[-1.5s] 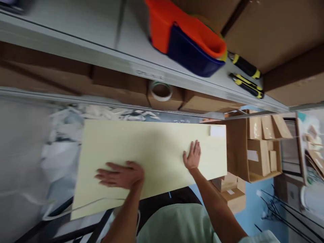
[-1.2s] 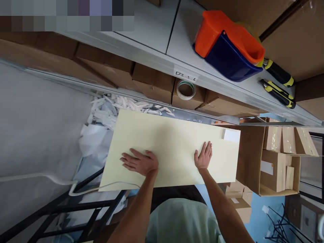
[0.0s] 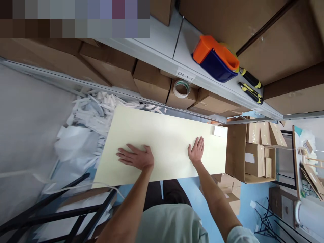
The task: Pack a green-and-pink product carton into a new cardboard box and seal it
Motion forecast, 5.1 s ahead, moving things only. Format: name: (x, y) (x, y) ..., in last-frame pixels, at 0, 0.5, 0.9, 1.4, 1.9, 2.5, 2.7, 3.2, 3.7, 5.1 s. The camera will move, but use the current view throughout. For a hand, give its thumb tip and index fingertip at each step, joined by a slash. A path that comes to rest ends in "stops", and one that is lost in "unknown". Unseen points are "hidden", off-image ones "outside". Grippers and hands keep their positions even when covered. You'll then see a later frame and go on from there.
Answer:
roll of white tape: (181, 88) (183, 92) (209, 152) outside outside outside outside outside outside outside
left hand: (146, 147)/(127, 146) (154, 136)/(145, 123) (187, 166)/(184, 141) outside outside outside outside outside outside outside
right hand: (191, 145)/(198, 138) (184, 101)/(183, 94) (201, 166)/(198, 160) outside outside outside outside outside outside outside

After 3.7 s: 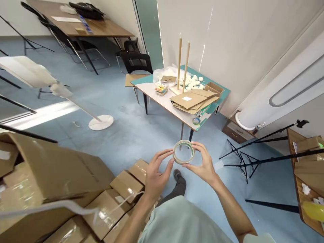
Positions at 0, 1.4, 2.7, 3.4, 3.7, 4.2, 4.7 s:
roll of white tape: (183, 153) (185, 59) hidden hidden hidden hidden hidden
left hand: (172, 159)/(174, 153) (179, 54)/(180, 50) (134, 216)/(139, 214) unknown
right hand: (182, 165)/(190, 147) (182, 54)/(187, 49) (123, 187)/(121, 187) unknown

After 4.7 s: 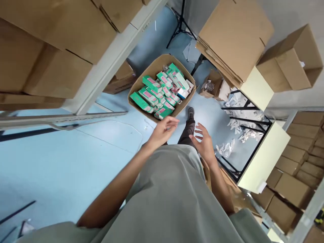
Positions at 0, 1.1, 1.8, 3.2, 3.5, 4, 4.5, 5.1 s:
green-and-pink product carton: hidden (175, 78) (181, 84) (272, 151) (277, 160) (290, 164) (293, 164) (295, 163)
right hand: (189, 135)/(195, 123) (174, 80)/(173, 70) (178, 79)/(180, 71) (263, 152)/(260, 150) (265, 161)/(263, 159) (276, 166)/(273, 163) (278, 164)/(275, 160) (282, 170)/(279, 164)

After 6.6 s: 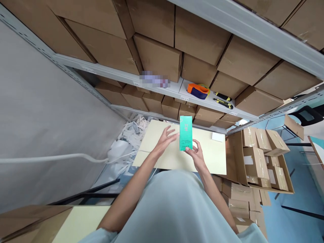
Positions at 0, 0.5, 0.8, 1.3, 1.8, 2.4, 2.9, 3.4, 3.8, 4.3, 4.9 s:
green-and-pink product carton: (186, 133) (184, 131) (183, 132) (182, 138) (182, 137) (184, 140) (189, 140) (191, 139) (193, 150) (187, 159) (191, 143)
left hand: (179, 134)/(173, 125) (182, 145)/(181, 143) (182, 148)/(176, 141) (178, 153)/(178, 146) (180, 152)/(173, 144) (180, 155)/(180, 151) (181, 156)/(186, 155) (185, 154)/(181, 145) (163, 138)/(183, 137) (171, 145)/(191, 153) (190, 158)/(186, 151)
right hand: (186, 148)/(191, 141) (184, 142)/(190, 136) (180, 138)/(191, 129) (182, 143)/(188, 135) (181, 143)/(194, 131) (187, 145)/(192, 132) (190, 145)/(189, 135) (192, 141)/(198, 129) (198, 150)/(194, 141) (192, 160)/(185, 141) (190, 144)/(198, 133)

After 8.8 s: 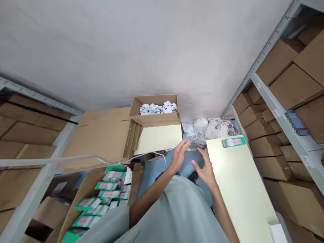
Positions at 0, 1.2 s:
flattened cardboard box: (99, 136) (46, 153)
left hand: (186, 144)/(189, 137) (74, 167)/(79, 166)
right hand: (192, 161)/(196, 148) (109, 155)/(117, 154)

